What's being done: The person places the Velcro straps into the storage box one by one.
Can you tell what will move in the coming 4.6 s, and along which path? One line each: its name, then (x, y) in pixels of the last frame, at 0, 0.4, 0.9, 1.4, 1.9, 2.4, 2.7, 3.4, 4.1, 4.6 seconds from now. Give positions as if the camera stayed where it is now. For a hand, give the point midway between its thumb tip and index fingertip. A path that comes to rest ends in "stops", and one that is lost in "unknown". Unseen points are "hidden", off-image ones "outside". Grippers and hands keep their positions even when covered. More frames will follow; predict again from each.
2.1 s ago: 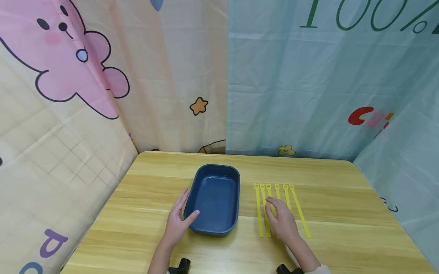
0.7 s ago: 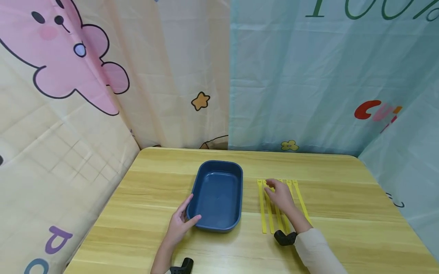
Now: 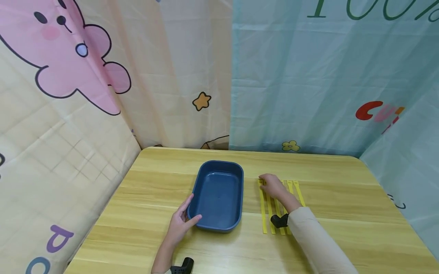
yellow Velcro strap: (263, 206) (262, 206) (263, 206) (261, 204) (259, 202) (258, 196) (259, 189) (254, 182) (229, 192) (216, 200)
right hand: (259, 183) (257, 183) (258, 184) (259, 180) (259, 175) (261, 172) (261, 168) (261, 159) (235, 169) (221, 178)

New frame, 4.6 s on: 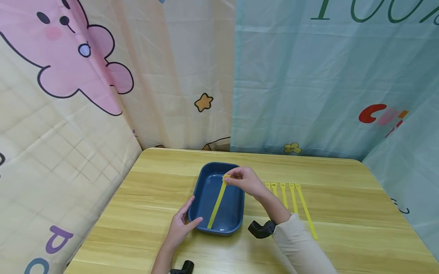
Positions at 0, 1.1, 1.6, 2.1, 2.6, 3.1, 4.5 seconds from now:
yellow Velcro strap: (218, 202) (208, 195) (206, 195) stops
right hand: (223, 180) (213, 173) (210, 173) (209, 173) (210, 174) (210, 176) (221, 170)

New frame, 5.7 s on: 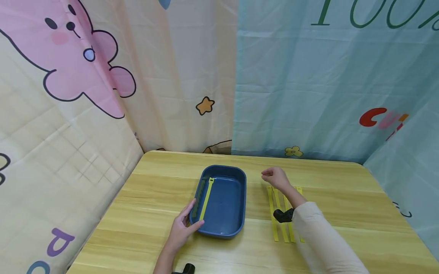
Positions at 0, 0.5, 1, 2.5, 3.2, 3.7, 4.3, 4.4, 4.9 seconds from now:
yellow Velcro strap: (272, 214) (272, 214) (272, 214) (262, 210) (262, 210) (266, 211) (266, 210) (265, 210) (262, 210)
right hand: (261, 176) (269, 182) (267, 188) (266, 190) (267, 190) (266, 187) (266, 184) stops

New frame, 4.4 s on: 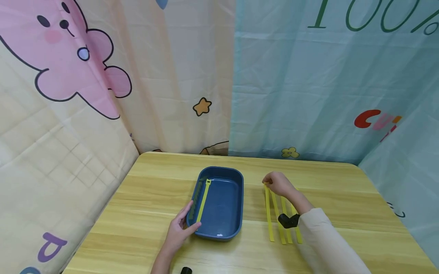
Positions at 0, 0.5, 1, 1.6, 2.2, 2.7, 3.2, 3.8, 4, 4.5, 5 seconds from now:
yellow Velcro strap: (268, 212) (269, 211) (268, 210) (268, 209) (270, 208) (269, 206) (269, 201) (266, 195) (265, 190) (253, 187) (234, 195)
right hand: (264, 185) (264, 184) (266, 183) (268, 182) (270, 182) (270, 183) (272, 182) (271, 176) (271, 171) (260, 169) (237, 177)

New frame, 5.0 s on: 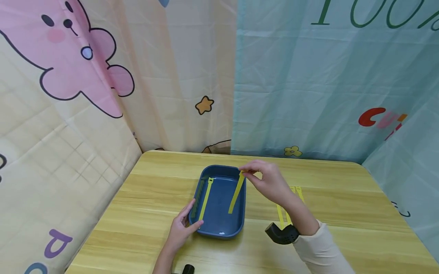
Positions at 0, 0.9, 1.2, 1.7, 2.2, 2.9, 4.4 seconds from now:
yellow Velcro strap: (236, 193) (214, 210) (213, 210) (213, 205) stops
right hand: (239, 175) (216, 191) (215, 191) (217, 183) (218, 179) stops

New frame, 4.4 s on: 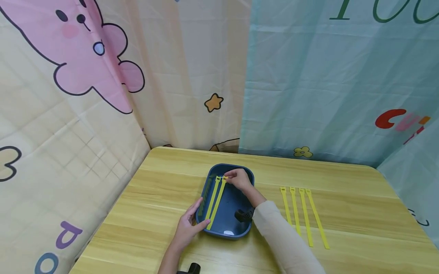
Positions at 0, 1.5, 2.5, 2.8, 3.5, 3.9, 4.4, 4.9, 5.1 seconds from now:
right hand: (224, 179) (225, 173) (262, 173) (270, 175) (284, 179) (286, 181) (284, 184) (282, 187) (282, 188)

